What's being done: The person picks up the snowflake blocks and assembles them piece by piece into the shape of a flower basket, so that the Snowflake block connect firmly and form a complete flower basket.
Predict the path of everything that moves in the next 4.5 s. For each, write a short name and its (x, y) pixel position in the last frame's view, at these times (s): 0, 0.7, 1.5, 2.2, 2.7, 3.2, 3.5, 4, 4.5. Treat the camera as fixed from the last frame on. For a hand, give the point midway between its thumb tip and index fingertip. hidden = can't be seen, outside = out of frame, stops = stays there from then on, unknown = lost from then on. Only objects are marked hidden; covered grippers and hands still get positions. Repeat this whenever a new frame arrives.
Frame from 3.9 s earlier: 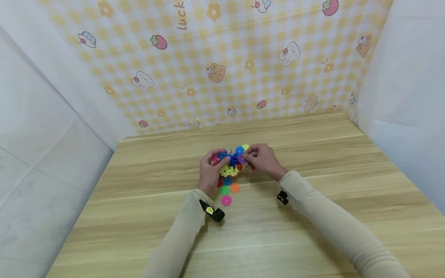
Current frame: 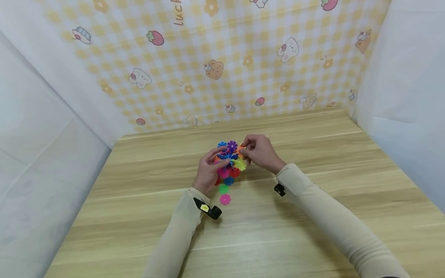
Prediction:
multicolored snowflake block basket: (229, 160) (211, 147) (213, 149) (220, 151) (223, 153) (226, 155) (231, 156) (231, 175) (226, 173)
purple snowflake block: (232, 146) (209, 134) (211, 136) (220, 137) (223, 138) (226, 141) (225, 143) hidden hidden
orange snowflake block: (241, 151) (218, 136) (220, 137) (229, 140) (232, 142) (234, 143) (235, 142) hidden hidden
pink snowflake block: (225, 199) (225, 199) (227, 200) (237, 147) (238, 151) (239, 152) (243, 147) (236, 159) (228, 157)
left hand: (226, 152) (205, 140) (207, 142) (216, 145) (220, 146) (222, 147) (224, 148) (231, 165) (222, 162)
right hand: (237, 151) (229, 176) (226, 203) (236, 148) (235, 149) (236, 149) (240, 144) (231, 155) (238, 157)

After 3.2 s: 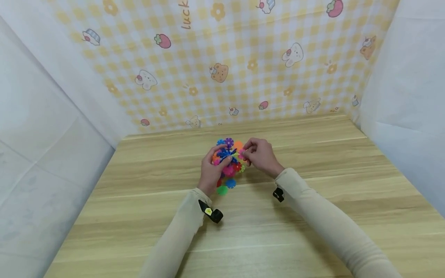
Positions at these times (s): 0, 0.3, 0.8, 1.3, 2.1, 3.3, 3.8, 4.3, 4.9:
multicolored snowflake block basket: (229, 157) (235, 158) (235, 177) (229, 174) (231, 169) (230, 170) (229, 170) (219, 164) (220, 159)
orange snowflake block: (238, 145) (239, 144) hidden hidden hidden (223, 155) (223, 156) (212, 152) (213, 149)
pink snowflake block: (242, 154) (246, 150) (240, 161) (232, 159) (231, 153) (233, 155) (233, 156) (221, 148) (218, 144)
orange snowflake block: hidden hidden hidden (243, 157) (245, 157) (241, 160) (241, 163) (229, 152) (227, 147)
left hand: (226, 149) (227, 150) (234, 167) (225, 164) (228, 160) (223, 160) (221, 159) (209, 154) (210, 150)
right hand: (240, 151) (243, 146) (234, 157) (242, 160) (243, 154) (237, 158) (236, 157) (237, 171) (243, 174)

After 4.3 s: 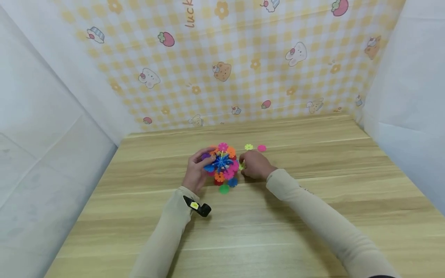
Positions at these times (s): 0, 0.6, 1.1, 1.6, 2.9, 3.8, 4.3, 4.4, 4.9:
multicolored snowflake block basket: (222, 163) (223, 158) (225, 158) (229, 159) (234, 161) (234, 161) (219, 154) stops
pink snowflake block: (223, 147) (221, 143) (224, 143) (228, 144) (234, 146) (235, 145) (216, 140) stops
orange snowflake block: (232, 151) (230, 145) (232, 145) (236, 147) (243, 148) (243, 148) (225, 142) stops
yellow snowflake block: (241, 166) (247, 174) (246, 160) (243, 154) (249, 157) (248, 158) (231, 147) stops
left hand: (211, 152) (212, 149) (216, 150) (219, 151) (224, 153) (225, 154) (209, 146) stops
right hand: (239, 170) (245, 173) (246, 159) (241, 152) (245, 155) (243, 157) (231, 171) (227, 180) (231, 190)

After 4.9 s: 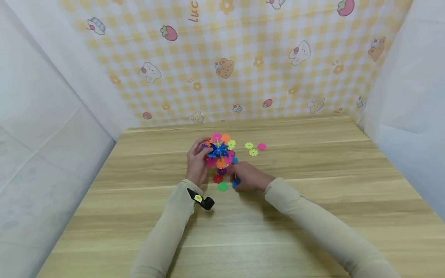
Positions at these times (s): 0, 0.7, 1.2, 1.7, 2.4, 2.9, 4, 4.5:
multicolored snowflake block basket: (220, 151) (226, 153) (229, 154) (232, 157) (231, 157) (227, 157) (218, 150) (223, 150)
pink snowflake block: (216, 137) (224, 139) (226, 140) (228, 142) (228, 143) (224, 143) (211, 138) (216, 138)
orange snowflake block: (226, 138) (233, 140) (235, 141) (237, 144) (236, 144) (233, 145) (220, 137) (225, 137)
yellow snowflake block: (232, 144) (238, 146) (240, 147) (242, 149) (243, 150) (238, 150) (227, 140) (232, 141)
blue snowflake block: (236, 184) (241, 156) (241, 157) (242, 160) (241, 161) (236, 160) (228, 148) (233, 148)
green snowflake block: (222, 187) (222, 187) (222, 187) (222, 187) (222, 187) (222, 187) (225, 189) (233, 164)
left hand: (209, 142) (217, 145) (221, 148) (224, 151) (223, 152) (218, 150) (207, 144) (212, 145)
right hand: (231, 188) (239, 155) (240, 156) (241, 158) (239, 159) (235, 159) (225, 189) (232, 167)

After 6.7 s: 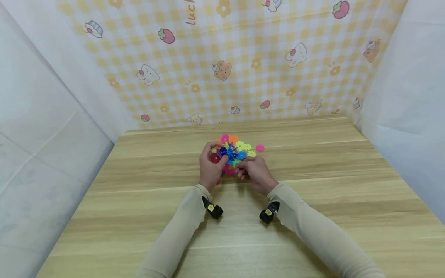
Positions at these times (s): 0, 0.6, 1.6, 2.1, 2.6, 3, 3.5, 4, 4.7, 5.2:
multicolored snowflake block basket: (229, 154) (230, 154) (229, 154) (234, 159) (253, 161) (287, 152) (291, 143) stops
orange snowflake block: hidden hidden hidden (224, 148) (243, 149) (278, 141) (284, 132) stops
pink snowflake block: (225, 138) (227, 138) (222, 140) (232, 145) (252, 148) (286, 140) (291, 130) stops
orange snowflake block: (234, 140) (236, 140) (230, 140) (241, 147) (261, 150) (296, 142) (300, 133) stops
yellow snowflake block: (240, 145) (241, 146) (238, 144) (246, 153) (266, 156) (300, 148) (303, 139) stops
green snowflake block: (236, 163) (238, 164) (233, 160) (235, 164) (253, 168) (287, 157) (292, 147) stops
red snowflake block: (216, 180) (216, 180) (216, 180) (216, 180) (216, 180) (216, 180) (216, 180) (216, 180) (214, 177) (220, 165)
left hand: (222, 150) (225, 151) (218, 147) (223, 147) (244, 156) (276, 146) (263, 146) (209, 176) (214, 180) (220, 168)
right hand: (234, 165) (235, 165) (234, 160) (240, 157) (256, 158) (288, 149) (295, 143) unknown

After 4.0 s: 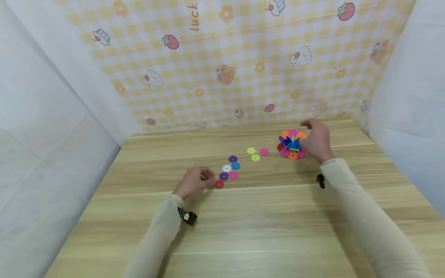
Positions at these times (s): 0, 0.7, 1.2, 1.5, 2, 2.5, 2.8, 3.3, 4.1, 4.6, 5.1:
red snowflake block: (219, 184) (217, 180) (224, 169) (227, 166) (229, 163) (231, 168) (226, 164) (224, 164) stops
pink snowflake block: (233, 175) (232, 175) (238, 180) (241, 172) (234, 165) (233, 164) (231, 166) (230, 168) (229, 164) (231, 167) (232, 168)
left hand: (213, 180) (218, 184) (223, 171) (227, 167) (229, 161) (232, 166) (226, 164) (227, 167) (225, 162) (228, 164) (230, 165)

